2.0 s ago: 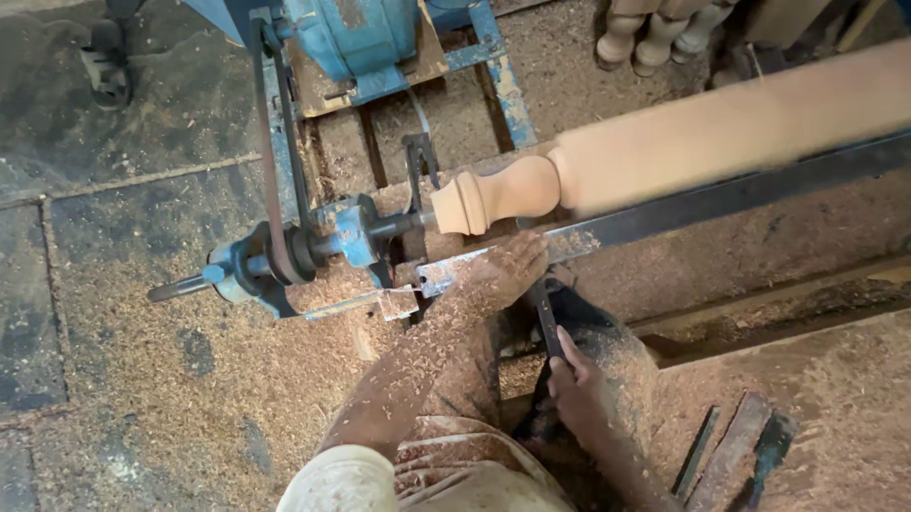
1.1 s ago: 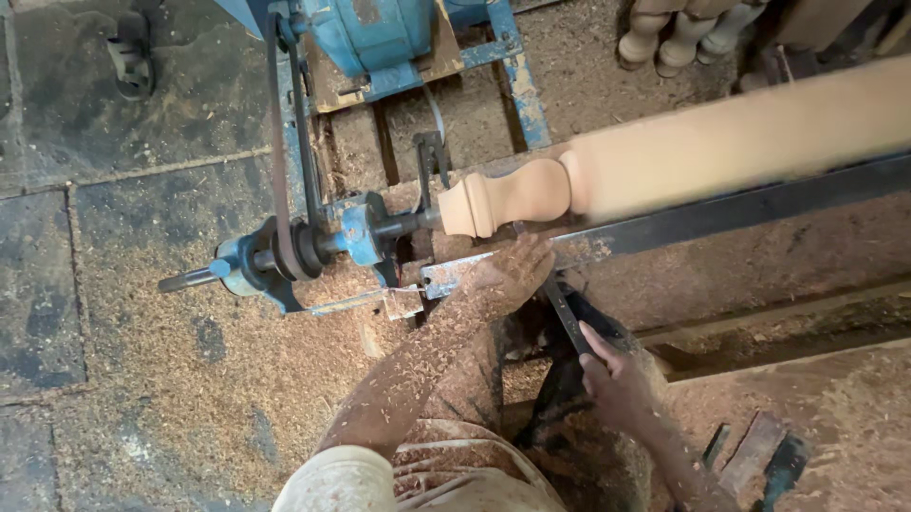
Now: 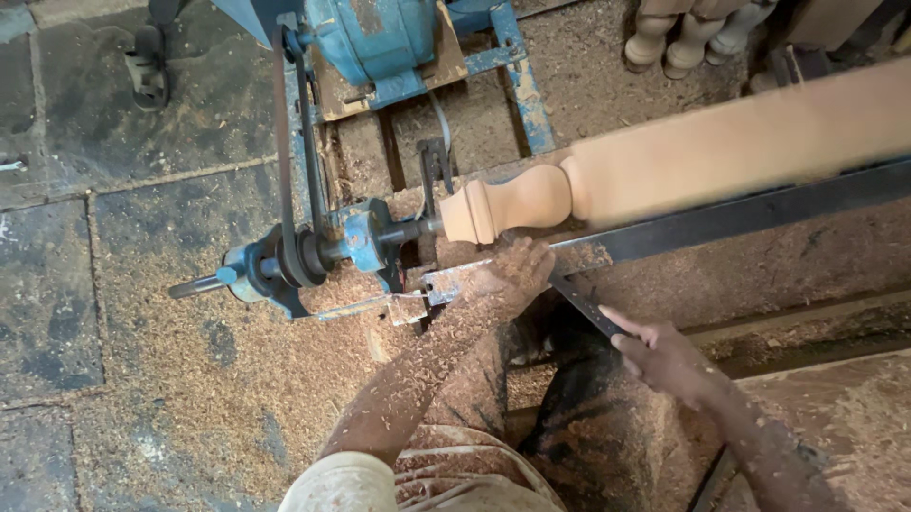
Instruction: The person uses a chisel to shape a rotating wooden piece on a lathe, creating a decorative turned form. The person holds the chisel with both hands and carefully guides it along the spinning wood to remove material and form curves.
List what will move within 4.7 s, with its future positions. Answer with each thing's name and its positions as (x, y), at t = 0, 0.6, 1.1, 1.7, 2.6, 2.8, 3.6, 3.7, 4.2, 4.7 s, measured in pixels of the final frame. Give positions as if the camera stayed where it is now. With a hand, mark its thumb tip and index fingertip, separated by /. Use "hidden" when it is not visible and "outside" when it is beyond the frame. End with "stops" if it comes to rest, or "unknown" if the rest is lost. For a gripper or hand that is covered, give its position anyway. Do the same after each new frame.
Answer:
long dark steel chisel: (589, 309) (608, 309) (717, 446) (670, 456) stops
wide chisel with wooden handle: (791, 497) (791, 497) (791, 497) (778, 500) (636, 338) (617, 304) (612, 287) (609, 291) (597, 302) (582, 313)
left hand: (543, 285)/(544, 256) (549, 280)/(553, 248) (408, 394)/(400, 380) (480, 308)/(456, 261) (514, 336)/(528, 308) (520, 325)/(557, 294) (542, 306)/(565, 267) (543, 305)/(566, 268) (531, 301)/(558, 269) (536, 297)/(549, 273)
right hand: (613, 340)/(608, 308) (634, 326)/(624, 294) (707, 496)/(721, 471) outside/(722, 511) (647, 388)/(653, 361) (631, 340)/(637, 310) (627, 321)/(626, 294) (622, 327)/(621, 293) (609, 349)/(607, 315) (584, 359)/(596, 323)

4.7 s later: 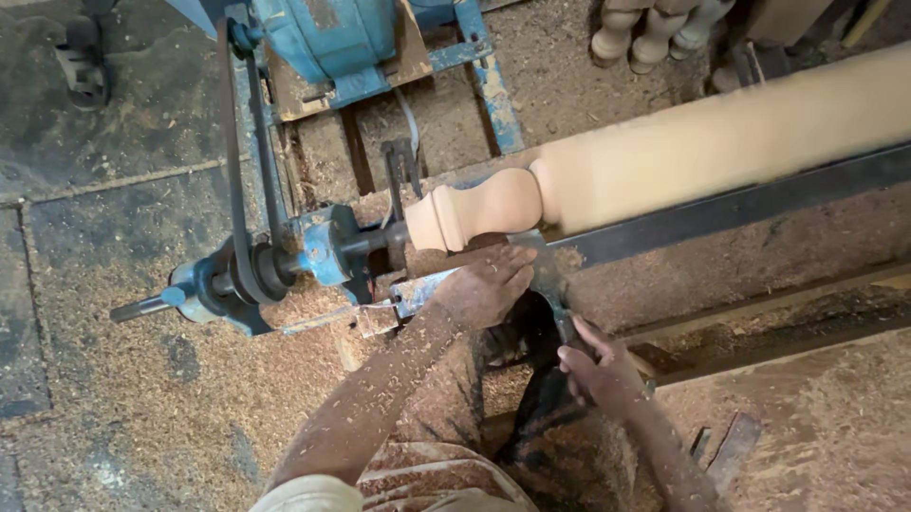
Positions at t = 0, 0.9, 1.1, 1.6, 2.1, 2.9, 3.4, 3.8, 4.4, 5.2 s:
wide chisel with wooden handle: (558, 309) (545, 311) (556, 310) (573, 297) (572, 297) (542, 310) (530, 313) (525, 314) (540, 315) (731, 463)
left hand: (512, 293)/(526, 268) (516, 296)/(520, 273) (515, 295)/(524, 270) (515, 297)/(535, 265) (524, 295)/(537, 260) (523, 288)/(520, 269) (519, 284)/(513, 268) (517, 281)/(511, 269) (511, 277)/(510, 265) (503, 206)/(494, 173)
right hand: (562, 354)/(574, 316) (547, 360)/(556, 323) (565, 359)/(573, 320) (591, 339)/(596, 302) (589, 343)/(597, 306) (540, 362)/(548, 321) (524, 363)/(535, 318) (518, 363)/(535, 321) (553, 370)/(567, 338) (688, 509)/(693, 501)

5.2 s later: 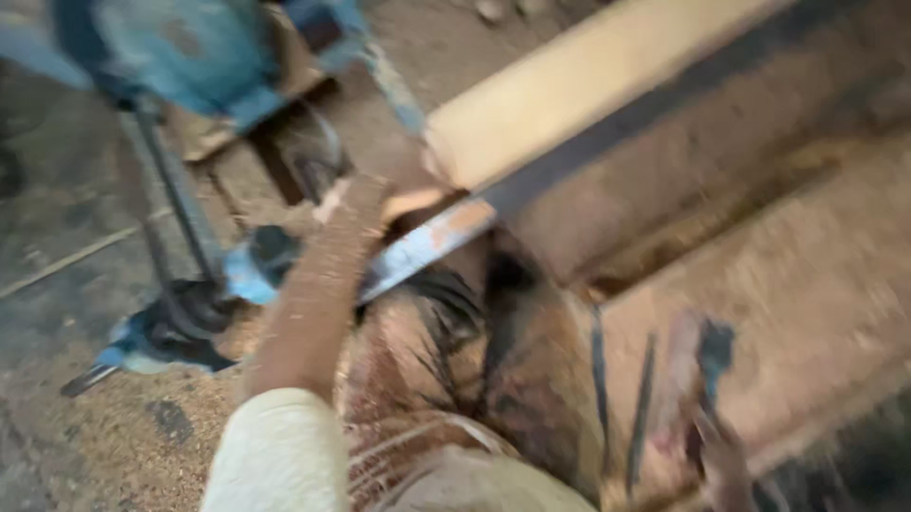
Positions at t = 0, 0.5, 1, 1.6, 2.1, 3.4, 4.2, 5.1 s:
long dark steel chisel: (599, 384) (622, 409) (624, 411) (500, 290) (480, 263) (485, 272) (510, 259) (619, 331)
left hand: (424, 190)/(409, 162) (440, 223)/(421, 164) (556, 315)/(540, 268) (537, 328)/(529, 332) (463, 257)/(482, 227) (464, 253)/(484, 219) (470, 251)/(491, 221) (453, 305)/(471, 269)
right hand: (680, 435)/(685, 427) (601, 462)/(615, 444) (630, 441)/(613, 445) (545, 362)/(542, 351) (514, 323)/(511, 297) (511, 317)/(511, 287) (550, 291)/(537, 266) (625, 397)/(632, 376)

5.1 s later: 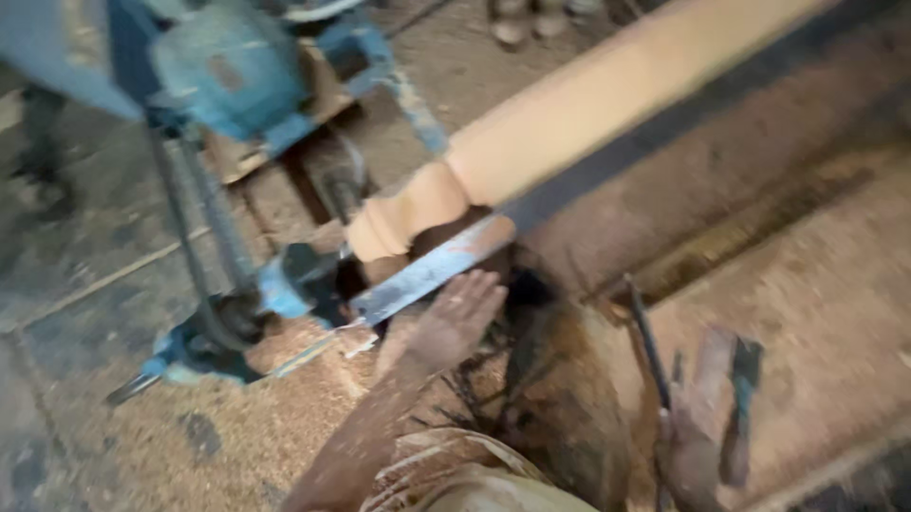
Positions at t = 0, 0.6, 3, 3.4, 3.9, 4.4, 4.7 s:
long dark steel chisel: (649, 353) (626, 363) stops
narrow flat steel chisel: (676, 373) (696, 416) (533, 232) (523, 251) (509, 274) (488, 290) (492, 289)
left hand: (476, 326)/(494, 290) (432, 352)/(429, 324) (500, 261)/(517, 225) (508, 269)/(512, 231) (505, 265)/(501, 238) (507, 263)/(495, 247) (506, 268)/(498, 250)
right hand: (657, 420)/(663, 397) (660, 442)/(670, 431) (574, 274)/(572, 256) (553, 296)/(556, 275) (531, 322)/(537, 299) (506, 337)/(516, 314) (512, 334)/(520, 310)

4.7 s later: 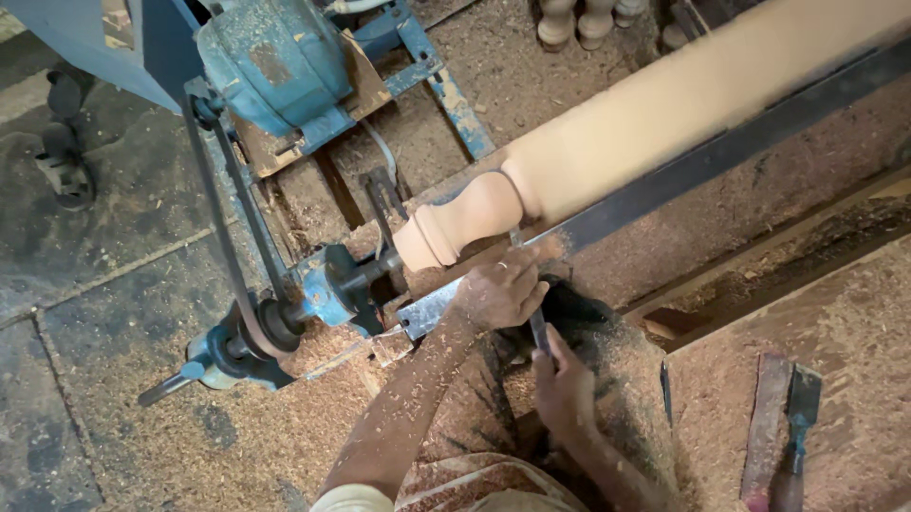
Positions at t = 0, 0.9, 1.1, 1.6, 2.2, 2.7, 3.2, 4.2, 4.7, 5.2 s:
wide chisel with wooden handle: (799, 431) (799, 431) (799, 431) (825, 441) (702, 366) (570, 257) (553, 277) (526, 301) (572, 269) (565, 283)
narrow flat steel chisel: (537, 317) (647, 332) (703, 398) (722, 429) stops
left hand: (541, 285)/(532, 266) (497, 233)/(479, 192) (497, 226)/(461, 165) (486, 225)/(464, 177) (522, 348)/(523, 319) (514, 292)/(534, 254) (508, 289)/(524, 256) (505, 289)/(515, 260) (511, 299)/(534, 256) (514, 296)/(528, 260)
right hand: (541, 353)/(549, 327) (669, 385)/(673, 366) (717, 444)/(725, 425) (747, 451)/(767, 435) (686, 422)/(685, 399) (598, 305)/(601, 269) (568, 337)/(580, 289) (545, 360)/(551, 329) (610, 295)/(600, 271) (593, 326)/(594, 293)

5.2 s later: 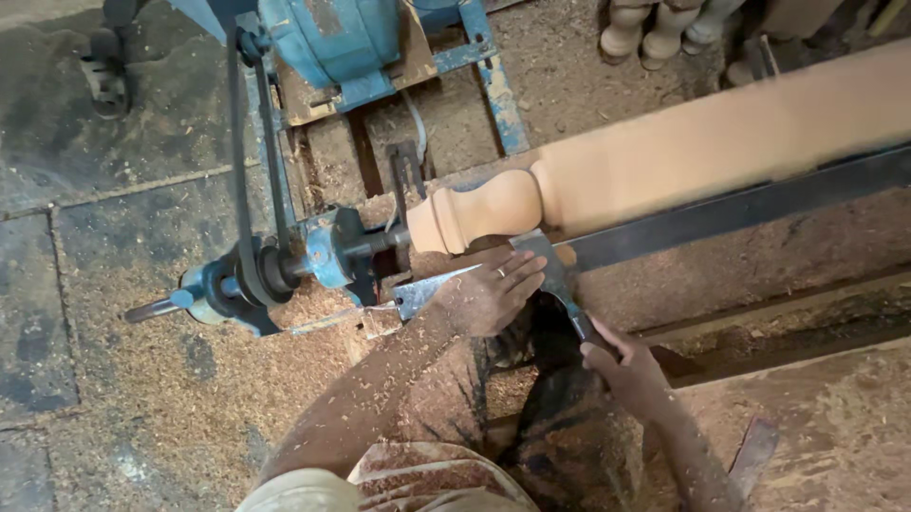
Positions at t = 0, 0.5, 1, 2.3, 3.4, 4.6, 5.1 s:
long dark steel chisel: (641, 425) (641, 425) (641, 425) (641, 425) (629, 443) (548, 341) (547, 340)
wide chisel with wooden handle: (569, 304) (556, 312) (546, 312) (553, 319) (776, 509) stops
left hand: (513, 305)/(536, 272) (510, 304)/(530, 273) (510, 297)/(532, 270) (511, 304)/(527, 281) (527, 252)/(523, 217) (526, 304)/(555, 284) (526, 305)/(547, 280)
right hand: (585, 352)/(593, 319) (564, 364)/(567, 325) (547, 369)/(563, 328) (564, 381)/(573, 347) outside (550, 402)/(545, 386) (552, 397)/(556, 363)

